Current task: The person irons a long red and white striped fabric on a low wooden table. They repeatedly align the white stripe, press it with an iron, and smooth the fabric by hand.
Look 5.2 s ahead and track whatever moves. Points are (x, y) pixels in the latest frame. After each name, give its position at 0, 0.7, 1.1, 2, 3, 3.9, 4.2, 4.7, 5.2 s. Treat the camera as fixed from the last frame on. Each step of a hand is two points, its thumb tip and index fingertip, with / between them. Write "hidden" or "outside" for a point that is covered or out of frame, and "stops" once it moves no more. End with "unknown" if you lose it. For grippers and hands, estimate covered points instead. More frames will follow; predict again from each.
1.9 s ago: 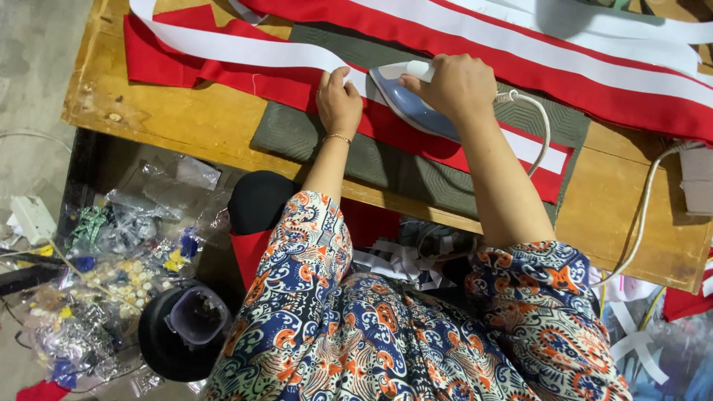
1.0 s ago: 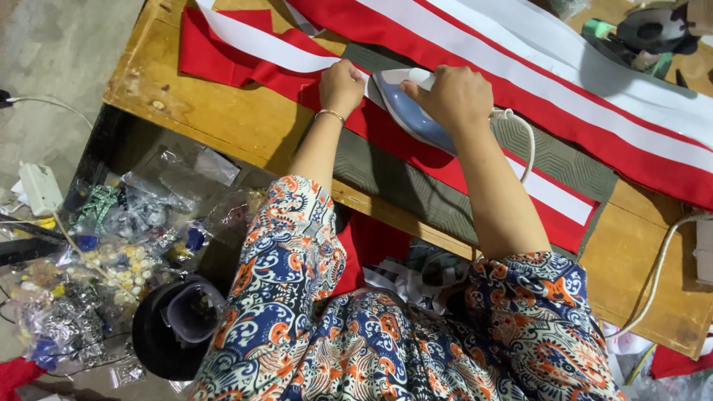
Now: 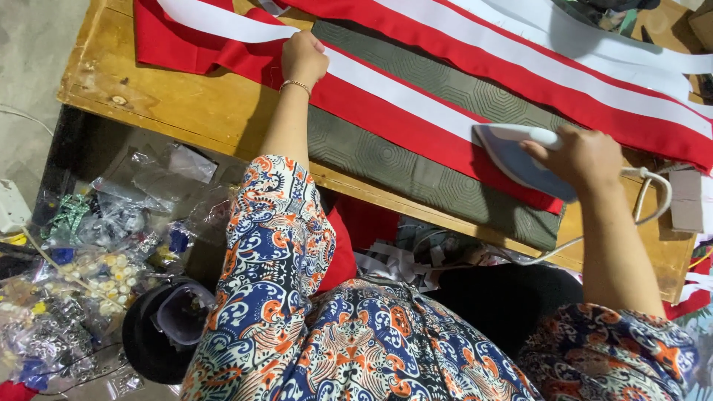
blue and white iron: (529, 158) (388, 85) (393, 89) (552, 164) (399, 95) (531, 157) (446, 113) (402, 89) (533, 164)
left hand: (319, 60)/(324, 52) (311, 61)/(318, 53) (312, 60)/(311, 46) (316, 59)/(315, 44) (303, 59)/(305, 48) (297, 59)/(305, 49) (296, 61)/(305, 51) (297, 58)/(305, 49) (314, 48)/(308, 41)
right hand: (526, 145)/(561, 142) (365, 68)/(407, 63) (372, 70)/(410, 64) (548, 151)/(590, 150) (375, 80)/(414, 76) (517, 148)/(560, 145) (426, 104)/(466, 95) (379, 74)/(417, 75) (521, 152)/(558, 154)

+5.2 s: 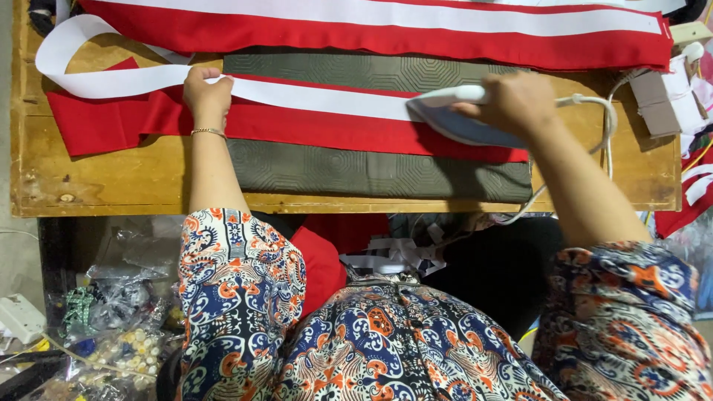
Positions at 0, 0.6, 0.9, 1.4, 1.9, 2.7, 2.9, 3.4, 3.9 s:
blue and white iron: (470, 116) (429, 113) (330, 100) (377, 108) (504, 123) (317, 104) (353, 109) (524, 124) (378, 115)
long white fabric strip: (209, 80) (206, 76) (193, 77) (201, 79) (204, 75) (197, 79) stops
left hand: (226, 78)/(219, 73) (249, 94)/(246, 92) (231, 95)/(229, 93) (232, 87)/(219, 85) (248, 91)/(232, 73) (224, 100)/(217, 73) stops
right hand: (453, 108)/(492, 97) (410, 106)/(450, 95) (302, 89)/(342, 79) (354, 101)/(398, 91) (493, 116)/(533, 103) (291, 95)/(329, 79) (329, 103)/(369, 88) (511, 115)/(552, 103) (356, 109)/(396, 95)

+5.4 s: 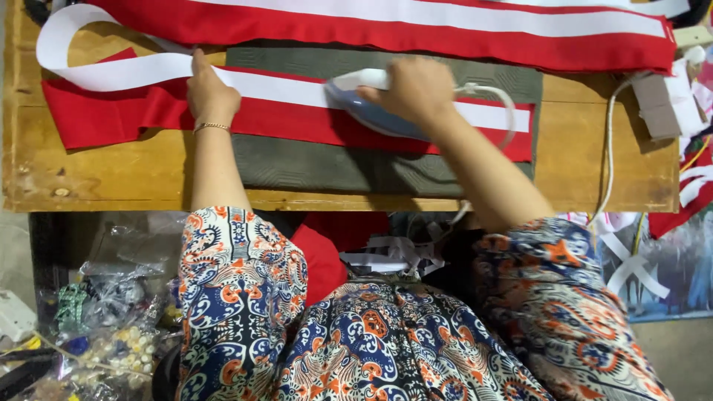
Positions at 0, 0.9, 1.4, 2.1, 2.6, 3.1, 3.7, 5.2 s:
blue and white iron: (385, 102) (375, 106) (297, 102) (303, 91) (422, 111) (517, 121) (328, 104) (339, 110)
long white fabric strip: (206, 71) (194, 73) (190, 80) (188, 76) (203, 76) (200, 78) stops
left hand: (221, 95)/(194, 51) (217, 98)/(193, 57) (221, 103)/(191, 63) stops
right hand: (358, 91)/(401, 84) (351, 103)/(389, 84) (268, 91)/(304, 75) (272, 74)/(312, 71) (402, 99)/(445, 92) (504, 113)/(549, 106) (303, 95)/(340, 80) (316, 104)/(353, 87)

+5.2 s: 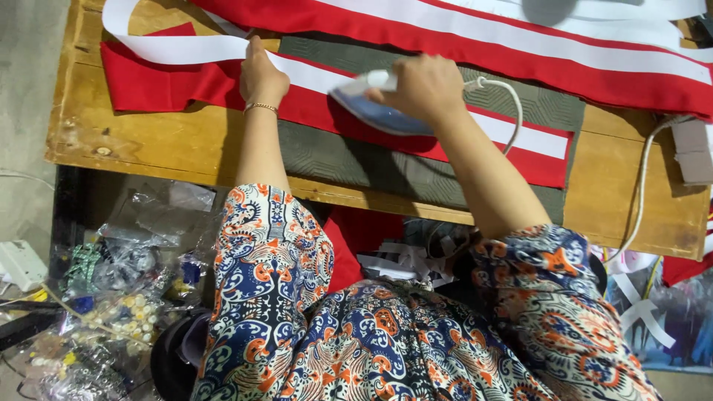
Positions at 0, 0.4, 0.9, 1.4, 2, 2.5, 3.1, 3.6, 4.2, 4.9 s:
blue and white iron: (388, 102) (357, 84) (483, 118) (530, 133) (358, 89) (418, 106) (352, 74) (347, 75) (349, 81) (542, 135)
long white fabric strip: (252, 52) (254, 52) (274, 54) (259, 57) (247, 45) (252, 44) (246, 44) (246, 43) (244, 41) (279, 47)
left hand: (276, 81)/(256, 38) (274, 80)/(255, 37) (277, 77)/(259, 34) (274, 73)/(248, 37) (283, 68)/(255, 28) (273, 74)/(252, 27) (275, 75)/(253, 30) (278, 77)/(253, 30) (280, 74)/(253, 28) (291, 75)/(270, 28)
right hand: (367, 94)/(405, 83) (332, 66)/(369, 68) (460, 99)/(501, 105) (520, 123)/(562, 116) (334, 78)/(372, 66) (397, 93)/(438, 86) (323, 53)/(364, 59) (322, 53)/(362, 54) (323, 63)/(365, 59) (527, 122)/(568, 121)

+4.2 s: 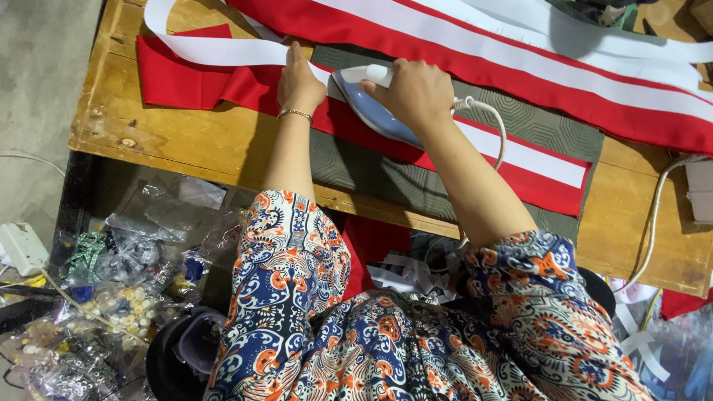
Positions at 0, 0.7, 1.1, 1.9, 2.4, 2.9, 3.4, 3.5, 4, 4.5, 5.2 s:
blue and white iron: (385, 104) (585, 176) (567, 173) (467, 149) (590, 188) (470, 150) (554, 163) (578, 167) (599, 159) outside (680, 147)
long white fabric strip: (290, 58) (324, 66) (320, 68) (315, 64) (317, 73) (312, 73) (344, 75) stops
left hand: (316, 90)/(295, 43) (327, 91)/(312, 45) (323, 92)/(310, 48) (321, 89)/(308, 44) (323, 95)/(307, 50) (342, 90)/(341, 74) (367, 128)/(366, 104) (367, 134)/(367, 109) (395, 203)/(372, 201) (385, 209)/(357, 194) (379, 207)/(366, 182)
right hand: (363, 84)/(403, 83) (557, 157)/(597, 160) (539, 159)/(580, 154) (414, 122)/(454, 116) (569, 163)/(609, 173) (431, 124)/(469, 121) (507, 130)/(544, 148) (536, 134)/(570, 148) (566, 133)/(595, 128) (698, 149)/outside (689, 163)/(712, 167)

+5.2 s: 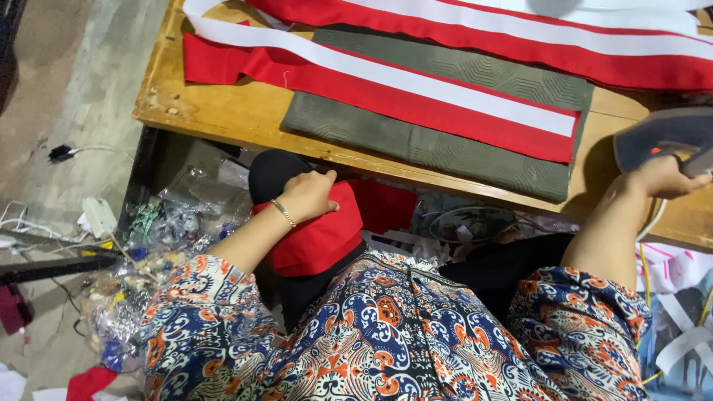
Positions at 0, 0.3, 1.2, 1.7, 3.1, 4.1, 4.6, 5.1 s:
blue and white iron: (668, 143) (673, 144) (648, 204) stops
long red fabric strip: (368, 95) (368, 95) (349, 131) (429, 146) (425, 140) (433, 149) (433, 150) (428, 153)
long white fabric strip: (310, 50) (310, 50) (290, 92) (401, 125) (425, 119) (439, 124) (445, 126) (438, 127)
left hand: (338, 208)/(327, 186) (329, 205)/(322, 182) (388, 136)/(390, 137) (461, 162)/(463, 148) (262, 114)/(237, 100) (350, 90)/(333, 88) (366, 94)/(353, 88) (323, 75)/(319, 70)
right hand: (688, 160)/outside (681, 173)/(708, 176) (445, 155)/(426, 165) (532, 120)/(512, 113) (545, 150)/(555, 147) (561, 161)/(555, 157) (557, 168)/(543, 187) (533, 201)/(526, 207)

